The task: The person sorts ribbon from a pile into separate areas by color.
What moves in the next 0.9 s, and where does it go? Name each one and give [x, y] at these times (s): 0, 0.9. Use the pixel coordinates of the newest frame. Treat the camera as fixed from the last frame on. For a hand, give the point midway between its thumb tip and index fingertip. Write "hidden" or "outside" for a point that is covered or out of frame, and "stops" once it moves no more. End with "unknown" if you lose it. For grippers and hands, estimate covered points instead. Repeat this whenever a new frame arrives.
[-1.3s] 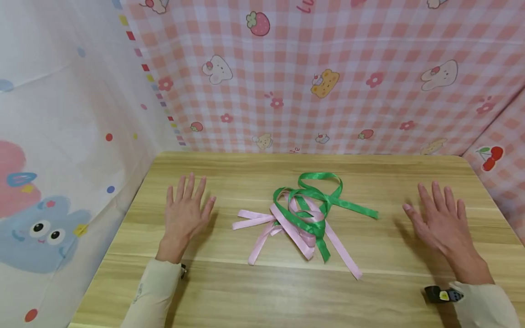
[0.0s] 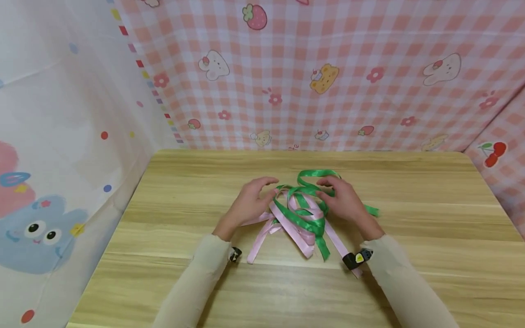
green satin ribbon: [318, 173] [311, 181]
left hand: [277, 185] [301, 176]

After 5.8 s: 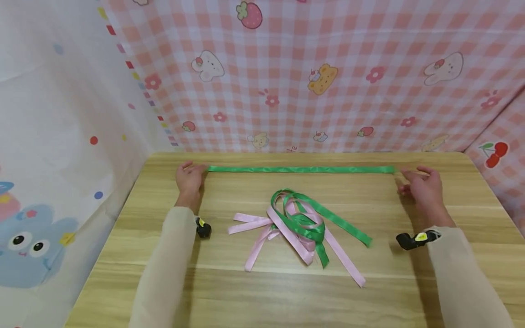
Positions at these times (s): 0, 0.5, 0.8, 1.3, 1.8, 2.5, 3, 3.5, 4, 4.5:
green satin ribbon: [305, 231] [305, 231] [305, 231] [302, 231] [301, 234] [304, 207] [312, 186] [310, 198] [303, 203] [305, 198]
left hand: [202, 162] [243, 170] [275, 197] [293, 221] [290, 225] [289, 198] [269, 174] [240, 187] [209, 191] [187, 188]
right hand: [398, 167] [345, 199] [324, 220] [306, 234] [305, 234] [321, 208] [356, 190] [380, 198] [394, 202] [420, 195]

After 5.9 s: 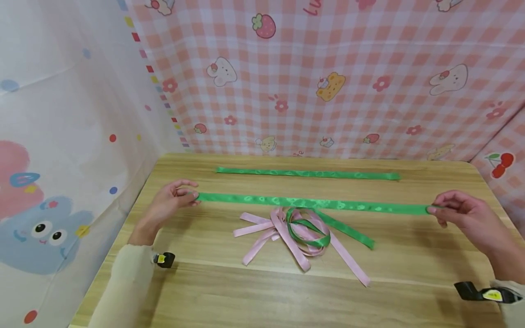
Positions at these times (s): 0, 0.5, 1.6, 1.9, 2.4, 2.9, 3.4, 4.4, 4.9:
green satin ribbon: [312, 203] [309, 188] [307, 176] stops
left hand: [201, 189] [207, 178] [215, 170] [215, 170] [214, 170] [208, 171] [238, 176] [299, 201] [295, 201]
right hand: [421, 205] [408, 188] [397, 180] [398, 179] [397, 179] [398, 183] [376, 196] [312, 204] [313, 206]

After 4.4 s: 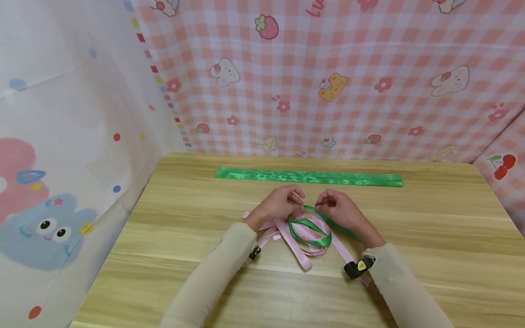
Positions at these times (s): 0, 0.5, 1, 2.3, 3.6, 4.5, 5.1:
green satin ribbon: [306, 208] [306, 209] [307, 203] [307, 211] [314, 198] [305, 211] [308, 209]
left hand: [300, 201] [297, 201] [303, 191] [308, 192] [235, 185] [210, 196] [200, 189]
right hand: [314, 204] [314, 206] [311, 203] [316, 201] [392, 195] [401, 212] [417, 211]

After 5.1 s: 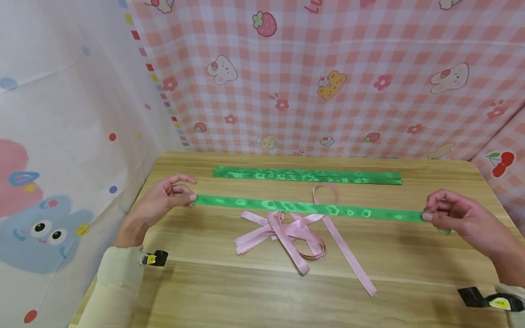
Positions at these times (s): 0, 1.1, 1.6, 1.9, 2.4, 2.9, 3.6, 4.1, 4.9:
green satin ribbon: [308, 209] [311, 175] [310, 186] [310, 187] [309, 177] [308, 185] stops
left hand: [198, 189] [210, 169] [215, 176] [215, 176] [217, 173] [216, 176] [215, 175] [212, 175] [238, 174]
right hand: [416, 210] [408, 174] [402, 186] [402, 185] [398, 178] [397, 185] [398, 184] [399, 183] [368, 189]

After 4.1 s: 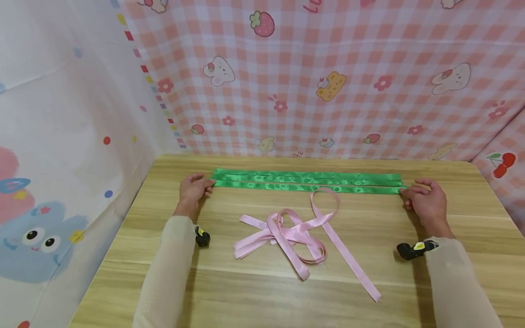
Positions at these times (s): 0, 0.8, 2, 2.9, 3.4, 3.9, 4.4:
pink satin ribbon: [320, 220] [320, 220] [316, 221] [318, 209] [305, 206] [303, 215] [303, 216]
left hand: [210, 177] [236, 176] [307, 222] [292, 196] [242, 188] [221, 199] [205, 200]
right hand: [400, 184] [368, 191] [318, 217] [340, 209] [363, 208] [381, 214] [399, 218]

